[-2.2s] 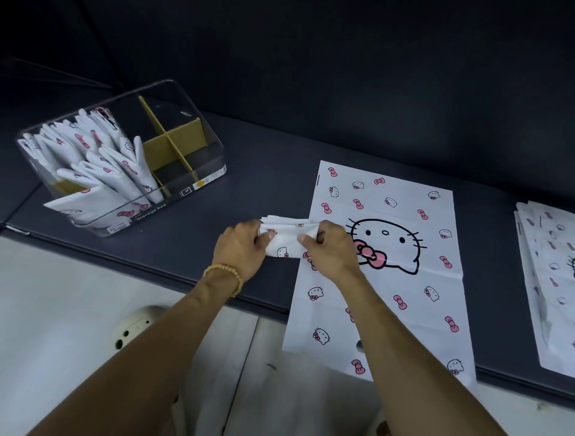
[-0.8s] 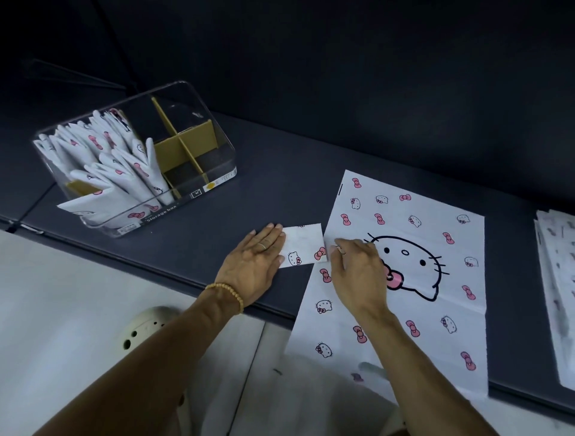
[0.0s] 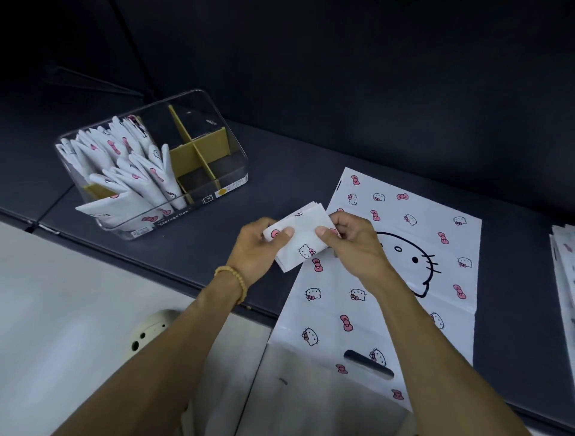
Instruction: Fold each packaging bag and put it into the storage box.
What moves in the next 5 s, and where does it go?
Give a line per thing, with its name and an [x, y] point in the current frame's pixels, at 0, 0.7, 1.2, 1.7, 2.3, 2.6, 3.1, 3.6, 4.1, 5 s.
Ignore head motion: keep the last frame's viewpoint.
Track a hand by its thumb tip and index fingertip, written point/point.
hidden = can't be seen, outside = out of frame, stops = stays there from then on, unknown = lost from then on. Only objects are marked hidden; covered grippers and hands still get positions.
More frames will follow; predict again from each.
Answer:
small folded Hello Kitty bag: [301, 236] [161, 229] [111, 186] [122, 191] [110, 206] [116, 204] stops
large white Hello Kitty bag: [391, 283] [391, 283] [391, 283] [391, 283] [391, 283] [391, 283] [391, 283] [393, 277] [393, 283] [342, 313]
left hand: [290, 229]/[285, 231] [106, 250]/[110, 249] [58, 249]/[68, 244] [76, 250]/[85, 245] [97, 258]/[103, 252] [140, 270]/[144, 261] [286, 305]/[292, 293] [324, 336]/[322, 306] [327, 347]/[328, 312] [304, 279]/[271, 263]
right hand: [318, 229]/[319, 234] [171, 220]/[168, 230] [124, 179]/[126, 193] [130, 179]/[138, 178] [112, 187]/[132, 183] [169, 203]/[176, 195] [405, 303]/[412, 289] [433, 394]/[446, 371] [468, 345]/[463, 353] [430, 307]/[436, 304]

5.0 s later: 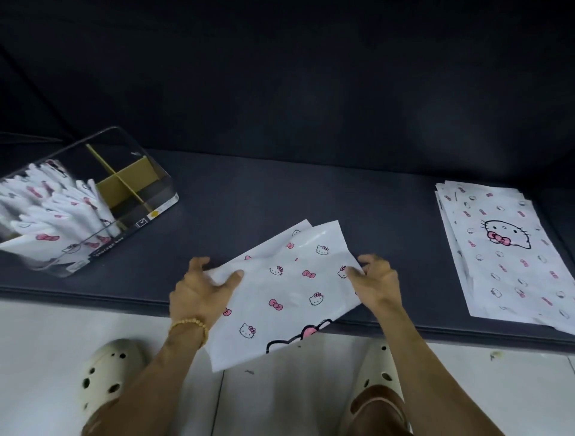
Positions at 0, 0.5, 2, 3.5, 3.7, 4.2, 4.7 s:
large white Hello Kitty bag: [280, 292] [283, 293] [303, 261] [291, 257] stops
left hand: [238, 270]/[209, 264] [222, 266]/[221, 266] [231, 288]/[228, 296] [225, 268]/[227, 266] [221, 251]/[219, 251] [223, 265]/[237, 243] [250, 267]/[244, 241]
right hand: [348, 268]/[354, 265] [338, 257]/[337, 252] [284, 267]/[304, 239] [355, 252]/[354, 258] [354, 244]/[355, 253] [349, 238]/[353, 244] [262, 261]/[261, 237]

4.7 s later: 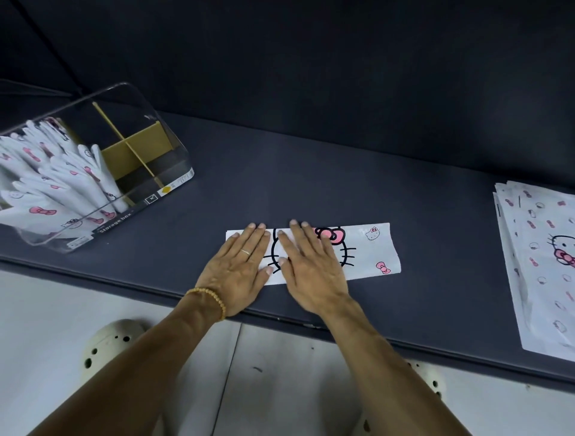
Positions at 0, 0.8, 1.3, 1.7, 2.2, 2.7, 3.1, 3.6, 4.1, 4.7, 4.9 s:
large white Hello Kitty bag: [312, 253] [300, 261] [292, 258] [294, 258] [292, 250] [288, 255] [288, 253] [292, 255] [294, 258] [295, 253] [295, 251]
left hand: [269, 264]/[265, 231] [265, 308]/[244, 273] [261, 311]/[252, 306] [282, 307]/[284, 262] [274, 272]/[270, 277] [268, 288]/[274, 259] [277, 282]/[281, 246] [280, 282]/[282, 245] [283, 287]/[289, 258] [281, 288]/[284, 266] [285, 287]/[286, 264]
right hand: [283, 257]/[284, 229] [299, 300]/[304, 277] [302, 287]/[296, 285] [314, 276]/[325, 290] [319, 257]/[323, 258] [315, 253]/[323, 258] [310, 281]/[303, 254] [322, 274]/[325, 245] [330, 273]/[325, 283] [303, 281]/[315, 258] [309, 280]/[305, 260]

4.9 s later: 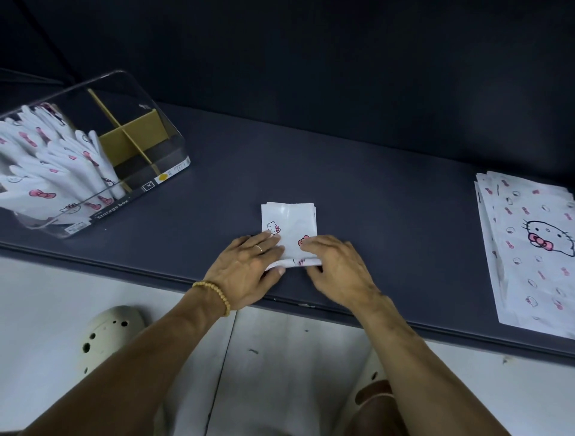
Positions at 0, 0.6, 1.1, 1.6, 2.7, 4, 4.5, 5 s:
large white Hello Kitty bag: [290, 236] [287, 227] [287, 229] [294, 228] [265, 221] [53, 191] [39, 196] [25, 204]
left hand: [281, 269]/[282, 248] [269, 227]/[257, 215] [272, 235]/[276, 216] [274, 230]/[279, 206] [246, 224]/[251, 221] outside outside/[6, 259] [92, 247]/[94, 242]
right hand: [303, 262]/[299, 244] [309, 222]/[312, 223] [304, 240]/[298, 219] [316, 237]/[315, 218] [288, 211]/[291, 223] [33, 187]/[47, 198] [3, 193]/[36, 202] [174, 186]/[174, 188]

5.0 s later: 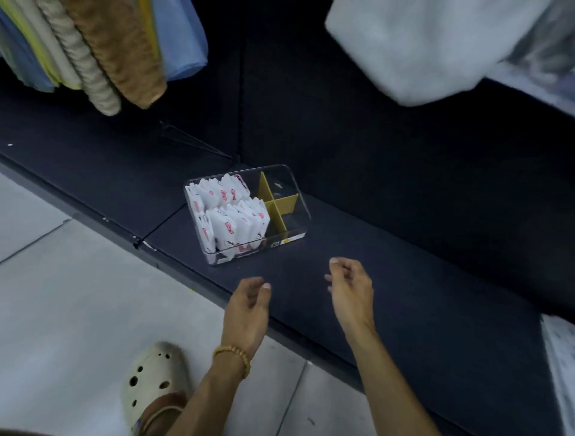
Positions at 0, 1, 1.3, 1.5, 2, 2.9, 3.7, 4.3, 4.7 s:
smaller white Hello Kitty bag: [562, 364] [562, 364] outside outside [524, 401] [390, 320] [372, 317] stops
left hand: [266, 283]/[267, 279] [516, 390]/[512, 383] [516, 391]/[511, 383] [517, 392]/[510, 384] [513, 380]/[514, 389] [362, 332]/[359, 341] [345, 305]/[337, 316] [350, 315]/[351, 298] [340, 323]/[341, 303]
right hand: [333, 258]/[331, 259] outside outside outside [527, 407]/[523, 411] [433, 343]/[429, 347] [426, 335]/[423, 347] [421, 333]/[422, 335] [375, 330]/[374, 305]

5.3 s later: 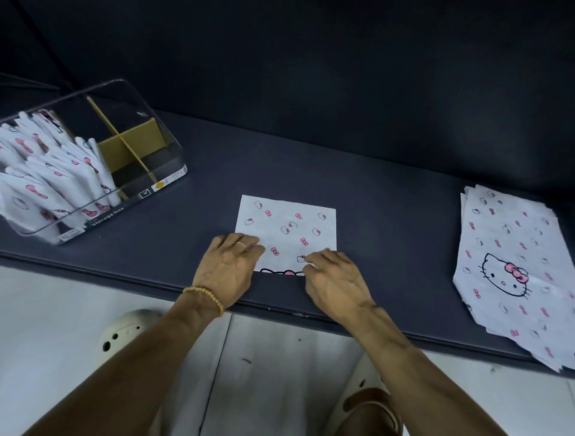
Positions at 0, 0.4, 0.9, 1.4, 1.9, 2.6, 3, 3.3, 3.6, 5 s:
smaller white Hello Kitty bag: [286, 236] [286, 236] [282, 249] [280, 249] [284, 249] [279, 249] [270, 265] [266, 257] [266, 255] [262, 260]
left hand: [247, 265]/[257, 254] [249, 239]/[250, 244] [243, 234]/[235, 232] [247, 256]/[255, 237] [252, 258]/[255, 234] [255, 264]/[252, 247] [239, 321]/[241, 292] [260, 288]/[256, 286] [250, 270]/[245, 281] [248, 272]/[239, 246]
right hand: [318, 284]/[316, 284] [310, 250]/[319, 248] [323, 237]/[328, 247] [323, 234]/[329, 243] [269, 259]/[268, 237] [310, 272]/[306, 254] [292, 286]/[284, 265] [274, 279]/[272, 278] [284, 262]/[290, 276] [269, 292]/[276, 257]

